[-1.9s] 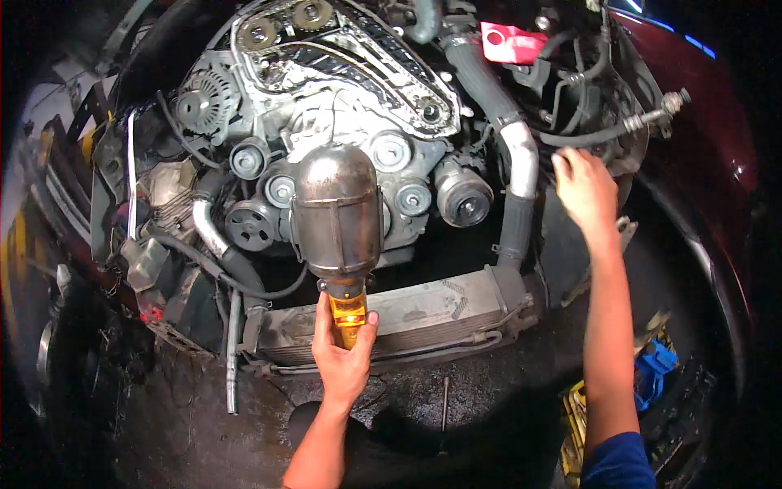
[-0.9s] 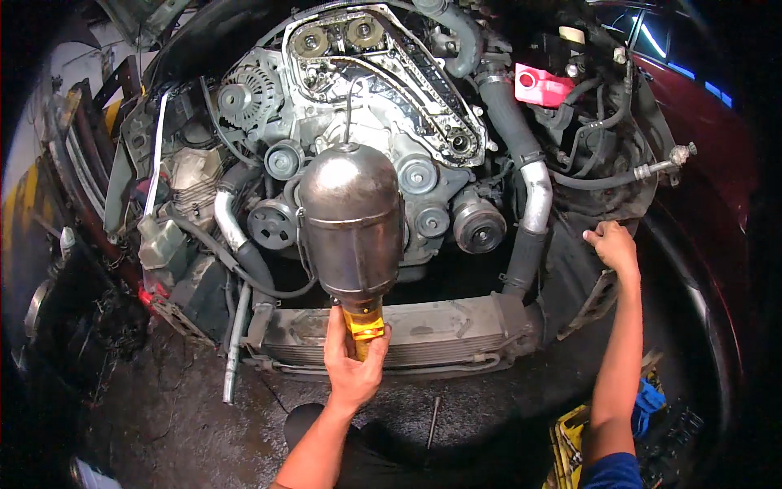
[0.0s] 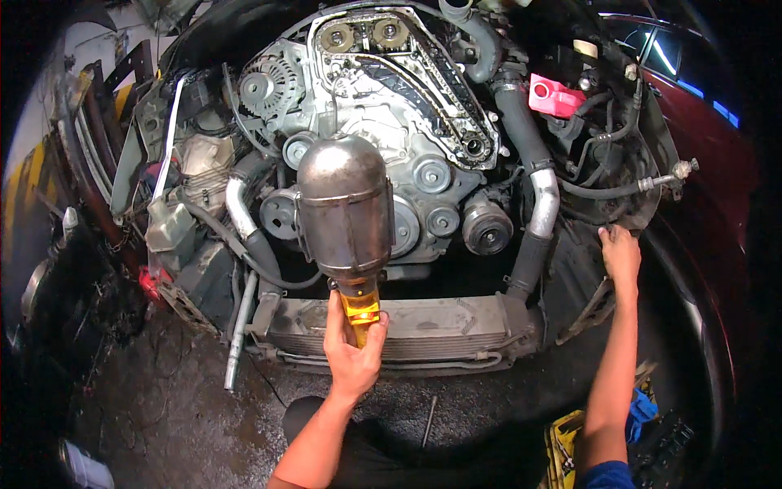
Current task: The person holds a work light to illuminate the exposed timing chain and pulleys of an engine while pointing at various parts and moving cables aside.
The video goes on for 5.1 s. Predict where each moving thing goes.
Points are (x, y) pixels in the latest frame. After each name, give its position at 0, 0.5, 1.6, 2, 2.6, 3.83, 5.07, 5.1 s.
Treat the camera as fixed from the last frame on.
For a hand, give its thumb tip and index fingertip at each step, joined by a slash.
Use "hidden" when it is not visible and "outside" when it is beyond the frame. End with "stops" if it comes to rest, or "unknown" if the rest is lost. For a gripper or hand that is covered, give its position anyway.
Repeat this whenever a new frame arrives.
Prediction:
metal work light with yellow handle: (348, 235) (356, 236) (363, 236) (348, 235) (327, 234) (336, 237) (348, 237) (341, 236)

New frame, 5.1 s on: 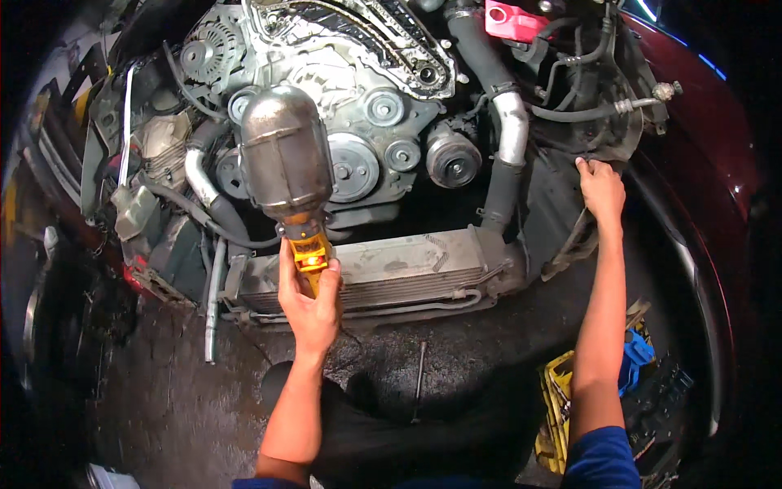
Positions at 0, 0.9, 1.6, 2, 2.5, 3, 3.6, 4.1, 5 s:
metal work light with yellow handle: (291, 181) (229, 233) (283, 255) (305, 262) (281, 259) (286, 263) (356, 275) (367, 257) (356, 262)
left hand: (333, 264)/(293, 234) (284, 285)/(262, 276) (321, 309)/(304, 303) (340, 317)/(321, 308) (324, 312)/(300, 303) (329, 316)/(308, 307) (375, 326)/(353, 315) (382, 313)/(354, 290) (341, 311)/(331, 275)
right hand: (581, 158)/(588, 175) (588, 156)/(598, 156) (591, 154)/(601, 157) (590, 155)/(600, 159) (589, 154)/(599, 158) (588, 155)/(597, 159) (586, 155)/(594, 161) (590, 155)/(597, 162) (603, 159)/(604, 157)

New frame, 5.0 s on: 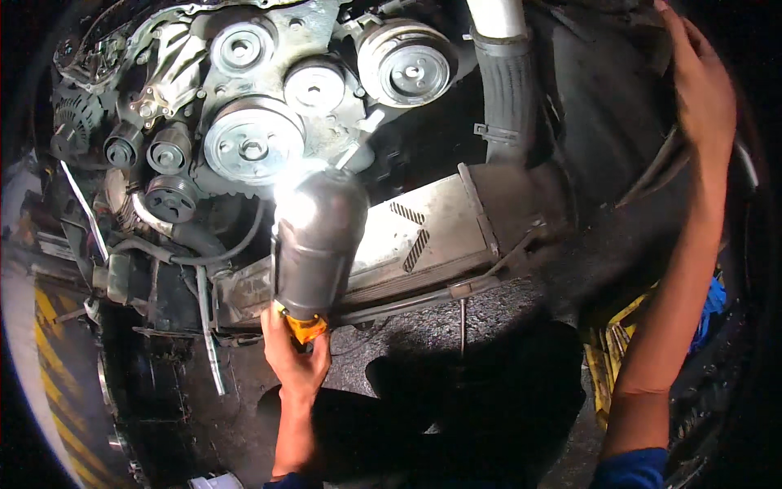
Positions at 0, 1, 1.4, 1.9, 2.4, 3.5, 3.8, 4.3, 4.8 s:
metal work light with yellow handle: (314, 259) (341, 304) (265, 279) (217, 297) (205, 299) (183, 316) (178, 318) (177, 314) (178, 306)
left hand: (316, 325)/(279, 297) (326, 371)/(287, 344) (284, 360)/(241, 332) (251, 367)/(212, 347) (240, 364)/(202, 345) (225, 369)/(190, 355) (223, 365)/(188, 354) (221, 364)/(189, 350) (221, 361)/(190, 344)

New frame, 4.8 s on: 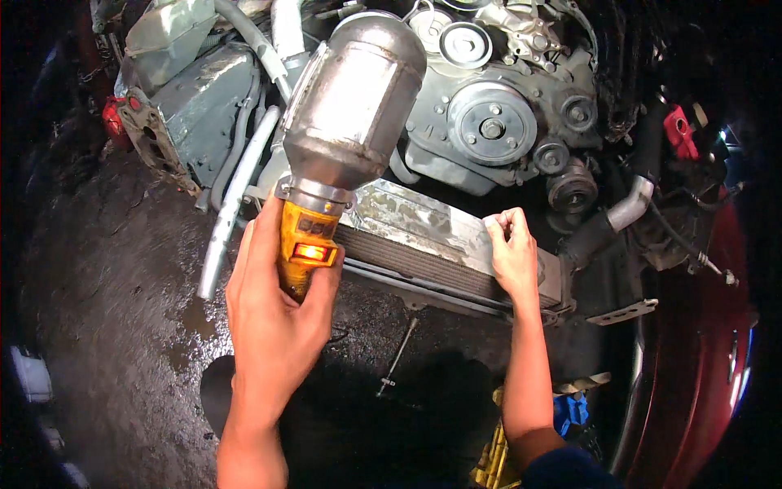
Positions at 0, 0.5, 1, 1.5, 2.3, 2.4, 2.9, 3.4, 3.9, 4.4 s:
metal work light with yellow handle: (341, 141) (343, 139) (351, 147) (413, 183) (463, 246) (454, 241) (478, 255) (511, 259) (515, 255) (518, 255)
left hand: (323, 256)/(278, 194) (326, 253)/(281, 187) (331, 276)/(275, 213) (376, 305)/(346, 236) (412, 328)/(412, 279) (402, 329)/(402, 276) (410, 325)/(425, 273) (426, 328)/(446, 277) stops
right hand: (492, 219)/(503, 224) (490, 219)/(491, 224) (486, 217)/(486, 215) (473, 217)/(476, 215) (466, 215)/(470, 213) (467, 215)/(470, 213) (472, 218)/(473, 217) (480, 229)/(478, 218) stops

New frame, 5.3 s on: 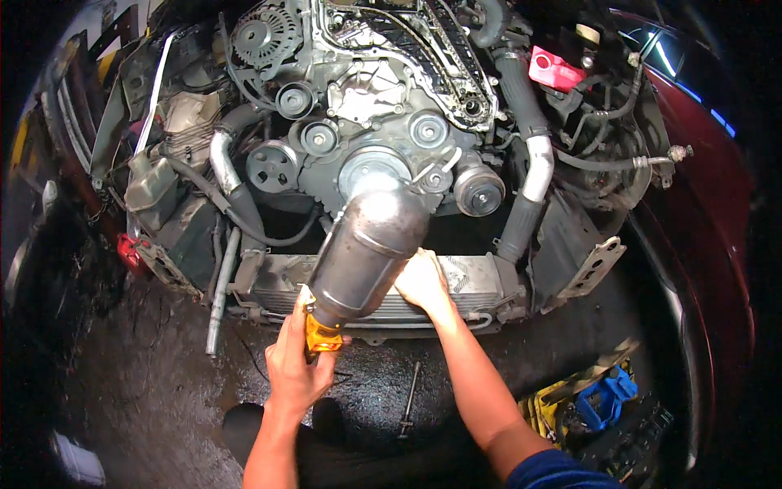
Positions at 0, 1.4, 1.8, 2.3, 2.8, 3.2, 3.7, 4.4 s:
metal work light with yellow handle: (360, 265) (352, 264) (353, 262) (350, 259) (342, 255) (378, 259) (390, 260) (391, 259)
left hand: (336, 340)/(305, 297) (335, 335)/(302, 292) (335, 335)/(301, 293) (335, 335)/(299, 292) (329, 331)/(294, 290) (349, 337)/(314, 289) (352, 341)/(320, 287) (356, 343)/(321, 292)

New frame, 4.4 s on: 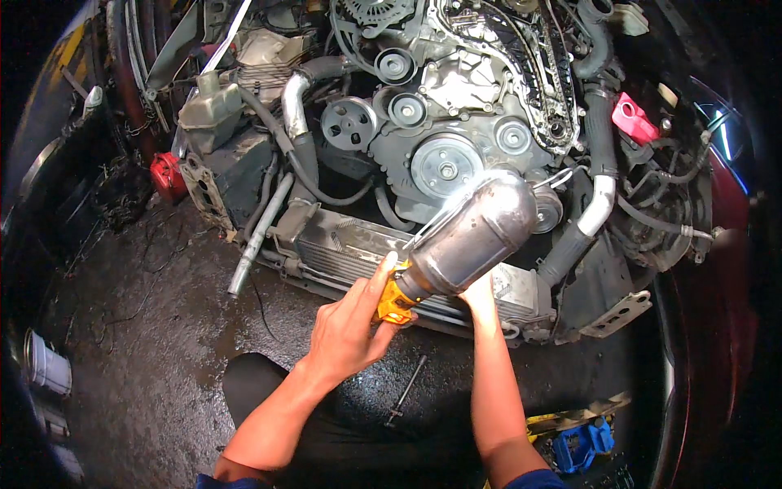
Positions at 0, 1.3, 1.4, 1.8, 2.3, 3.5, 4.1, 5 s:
metal work light with yellow handle: (459, 247) (456, 243) (456, 243) (451, 239) (445, 237) (420, 225) (393, 213) (374, 204)
left hand: (397, 320)/(383, 260) (391, 316)/(381, 252) (390, 315)/(381, 252) (394, 311)/(378, 249) (396, 308)/(375, 245) (384, 304)/(359, 250) (378, 298)/(345, 245) (366, 288)/(332, 244)
right hand: (441, 260)/(448, 249) (445, 256)/(449, 255) (444, 256)/(449, 256) (450, 254)/(452, 252) (446, 252)/(448, 253) (440, 247)/(446, 246) (442, 247)/(447, 247) outside

